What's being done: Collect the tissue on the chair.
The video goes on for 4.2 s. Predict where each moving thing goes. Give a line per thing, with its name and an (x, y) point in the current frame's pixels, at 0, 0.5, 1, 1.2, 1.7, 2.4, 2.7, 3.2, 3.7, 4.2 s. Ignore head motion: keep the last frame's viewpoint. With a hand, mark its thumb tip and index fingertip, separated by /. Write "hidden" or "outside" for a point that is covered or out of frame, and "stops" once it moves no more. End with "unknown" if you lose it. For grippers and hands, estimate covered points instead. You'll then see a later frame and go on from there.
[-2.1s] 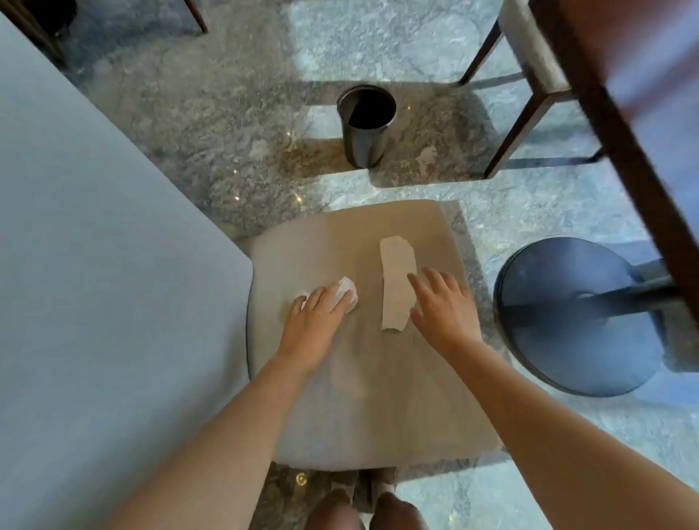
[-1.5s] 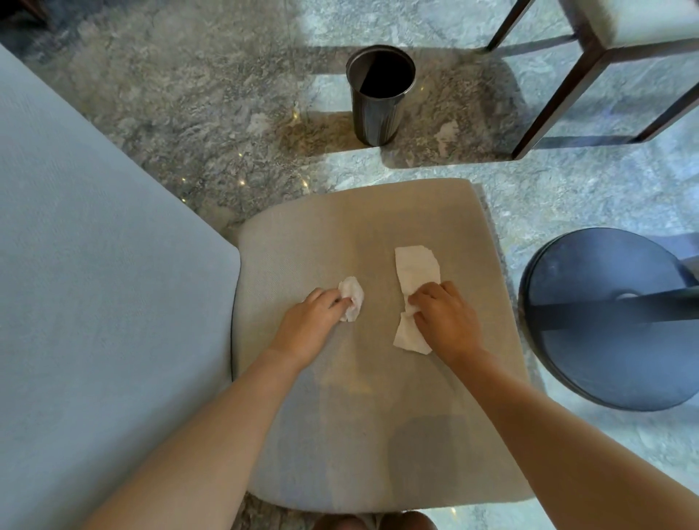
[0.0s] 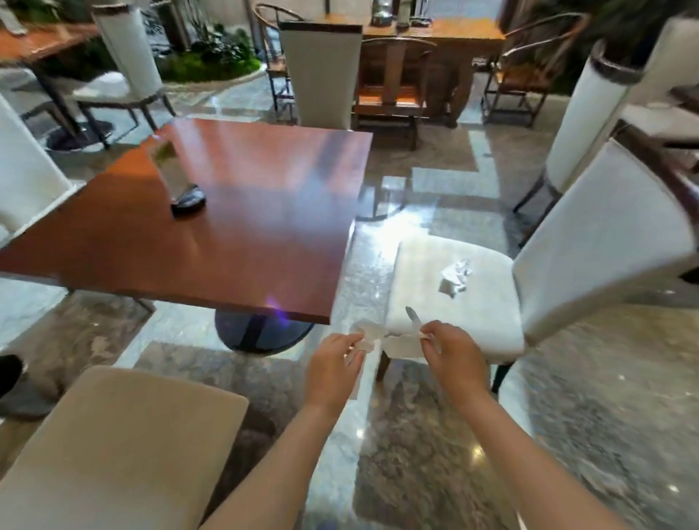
crumpled white tissue: (365, 334) (441, 300) (448, 226) (448, 215) (442, 248) (421, 280) (434, 269) (509, 267) (688, 321) outside
long white tissue: (405, 341) (478, 306) (456, 238) (462, 222) (455, 250) (432, 283) (448, 273) (529, 277) outside outside
wrinkled white tissue: (455, 276) (455, 276) (455, 276) (455, 276) (455, 276) (452, 283) (464, 273) (556, 284) outside outside
left hand: (369, 345)/(367, 333) (441, 304)/(435, 300) (450, 235)/(451, 232) (455, 225)/(457, 224) (447, 256)/(446, 256) (425, 289)/(425, 286) (439, 277)/(438, 277) (514, 279)/(510, 280) (689, 335)/(687, 332) outside
right hand: (431, 338)/(429, 329) (495, 303)/(487, 297) (466, 233)/(462, 230) (460, 230)/(454, 227) (455, 251)/(455, 249) (456, 279)/(453, 275) (472, 263)/(471, 267) (585, 271)/(576, 265) outside outside

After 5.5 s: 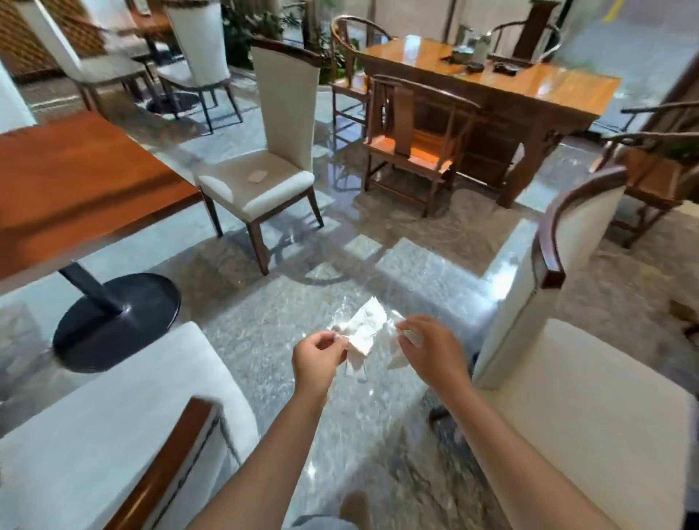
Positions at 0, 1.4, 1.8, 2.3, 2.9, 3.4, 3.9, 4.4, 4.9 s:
crumpled white tissue: (343, 331) (254, 126) (243, 105) (235, 115) (232, 176) (232, 173) (240, 117) (274, 104) (323, 88)
long white tissue: (365, 327) (268, 126) (252, 107) (244, 116) (243, 177) (245, 175) (252, 123) (283, 114) (330, 99)
wrinkled white tissue: (398, 337) (279, 104) (250, 88) (239, 100) (234, 160) (236, 157) (247, 101) (283, 90) (334, 77)
small folded white tissue: (257, 176) (257, 176) (257, 176) (257, 176) (257, 176) (254, 167) (259, 111) (299, 92) (347, 78)
left hand: (345, 342)/(342, 340) (260, 132)/(258, 130) (248, 109)/(248, 109) (242, 120)/(240, 115) (237, 178)/(234, 177) (237, 173)/(235, 175) (247, 122)/(246, 118) (277, 106)/(275, 108) (327, 91)/(327, 93)
right hand: (404, 333)/(398, 326) (284, 110)/(281, 110) (257, 100)/(251, 99) (245, 116)/(242, 117) (256, 176)/(253, 172) (260, 166)/(256, 167) (268, 115)/(262, 111) (305, 94)/(303, 94) (354, 80)/(352, 79)

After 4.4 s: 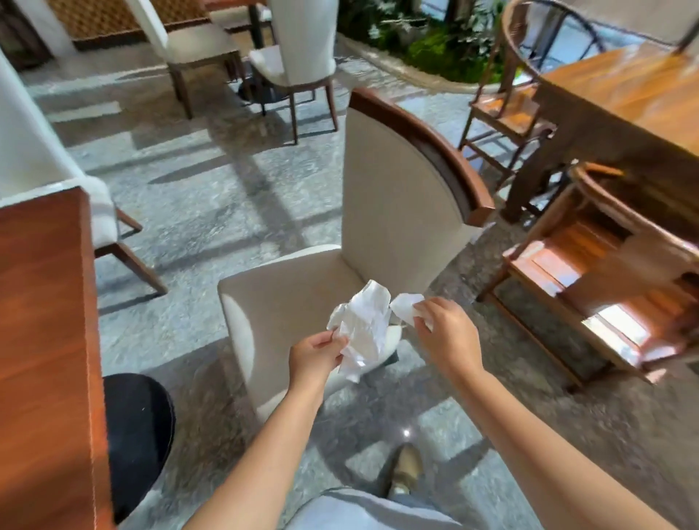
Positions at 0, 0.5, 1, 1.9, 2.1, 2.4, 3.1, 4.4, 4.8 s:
crumpled white tissue: (341, 321) (475, 315) (544, 259) (454, 104) (419, 98) (366, 85) (263, 63) (74, 94) (42, 136)
long white tissue: (354, 361) (488, 354) (557, 291) (468, 124) (435, 114) (381, 97) (282, 71) (95, 93) (63, 130)
wrinkled white tissue: (368, 317) (506, 314) (567, 256) (467, 99) (429, 92) (375, 80) (267, 58) (70, 90) (37, 131)
small folded white tissue: (408, 307) (556, 312) (612, 248) (505, 74) (462, 62) (396, 50) (277, 31) (55, 75) (22, 122)
left hand: (344, 335)/(340, 330) (486, 332)/(483, 330) (548, 267)/(543, 265) (458, 109)/(453, 113) (425, 100)/(420, 104) (373, 88)/(368, 90) (269, 69)/(268, 61) (84, 97)/(83, 91) (50, 133)/(49, 135)
right hand: (423, 317)/(417, 311) (578, 326)/(572, 315) (625, 260)/(617, 254) (511, 77)/(506, 75) (469, 68)/(464, 65) (405, 54)/(401, 54) (281, 33)/(276, 32) (59, 73)/(55, 76) (28, 118)/(22, 122)

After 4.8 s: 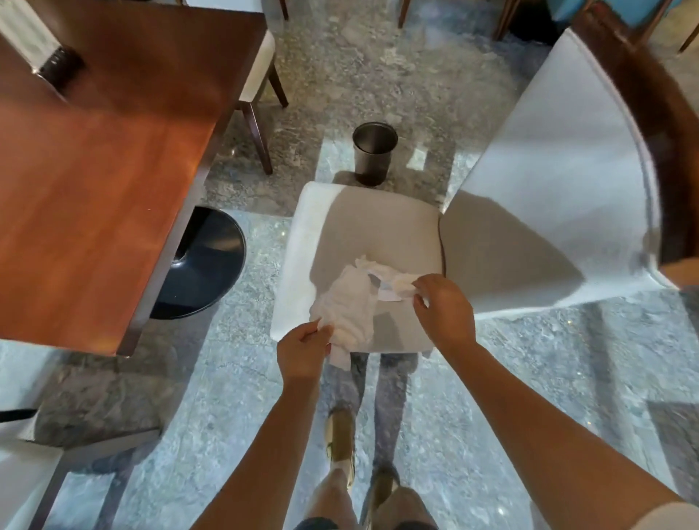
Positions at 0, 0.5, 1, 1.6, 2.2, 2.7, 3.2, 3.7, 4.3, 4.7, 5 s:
crumpled white tissue: (325, 313) (315, 305) (320, 305) (346, 296) (466, 390) outside outside outside (602, 38) (505, 17) (427, 44)
long white tissue: (341, 350) (328, 329) (333, 328) hidden hidden hidden hidden hidden hidden hidden hidden
wrinkled white tissue: (349, 306) (330, 304) (335, 303) (362, 302) (480, 398) outside outside outside (612, 39) (514, 16) (431, 44)
small folded white tissue: (404, 284) (386, 280) hidden hidden hidden hidden hidden hidden hidden hidden hidden
twisted white tissue: (379, 274) (373, 271) (375, 277) (393, 266) (547, 363) outside outside outside (604, 17) outside (428, 19)
left hand: (332, 327)/(331, 323) (320, 316)/(322, 312) (325, 317)/(324, 310) (350, 308)/(350, 302) (461, 412)/(455, 396) outside outside outside (603, 45)/(607, 38) (508, 23)/(511, 18) (436, 44)/(431, 51)
right hand: (422, 295)/(416, 285) (388, 287)/(387, 279) (392, 287)/(386, 278) (413, 289)/(409, 272) (585, 421)/(582, 387) outside outside outside (640, 11)/(624, 2) outside (449, 8)/(436, 7)

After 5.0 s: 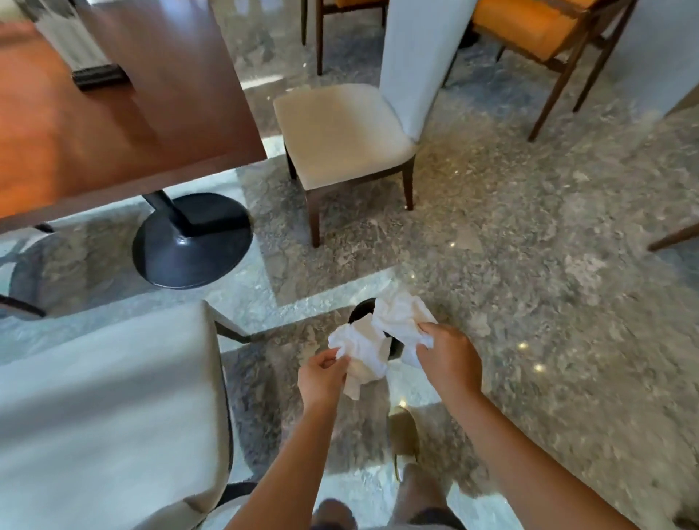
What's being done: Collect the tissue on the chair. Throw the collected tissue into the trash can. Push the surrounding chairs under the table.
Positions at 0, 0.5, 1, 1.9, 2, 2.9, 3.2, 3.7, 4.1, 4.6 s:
crumpled white tissue: (344, 342) (356, 305) (363, 321) hidden hidden hidden hidden hidden hidden hidden
wrinkled white tissue: (364, 346) (365, 318) (368, 326) (385, 333) (385, 333) hidden hidden hidden hidden hidden
twisted white tissue: (403, 317) (381, 301) (379, 322) hidden hidden hidden hidden hidden hidden hidden
white chair with wooden trim: (115, 432) (115, 432) (115, 432) (115, 432) (115, 432) (115, 432) (115, 432) (115, 432) (115, 432) outside
left hand: (348, 356)/(343, 353) (356, 316)/(358, 311) (371, 334)/(370, 319) (365, 284)/(348, 282) (356, 292)/(336, 290) outside outside unknown
right hand: (422, 341)/(419, 318) (390, 310)/(388, 302) (382, 330)/(386, 320) (388, 287)/(387, 274) (383, 285)/(380, 269) outside/(143, 514) outside unknown

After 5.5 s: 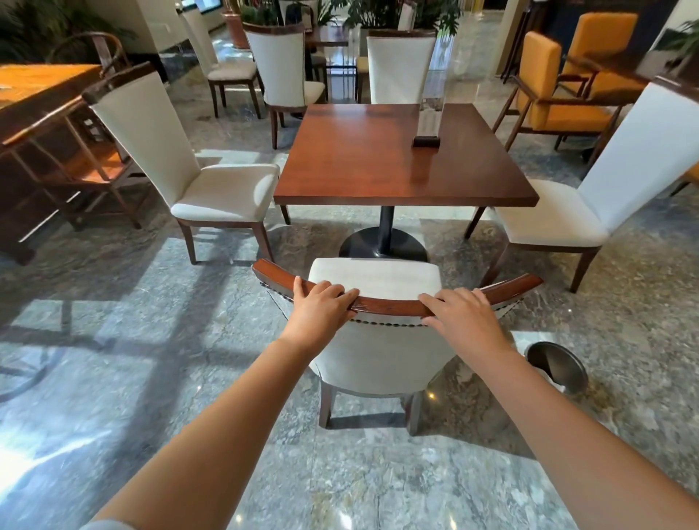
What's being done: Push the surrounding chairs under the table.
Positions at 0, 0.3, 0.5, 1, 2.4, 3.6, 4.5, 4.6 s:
white chair with wooden trim: (380, 341) (384, 317) (385, 306) (392, 288) (397, 264) stops
left hand: (349, 307)/(351, 289) (358, 270)/(361, 253) (367, 255)/(367, 240) (379, 230)/(378, 217) (423, 216)/(412, 208) outside outside outside
right hand: (422, 314)/(422, 291) (422, 275)/(422, 257) (428, 261)/(427, 244) (434, 234)/(433, 223) (462, 220)/(465, 211) outside outside outside

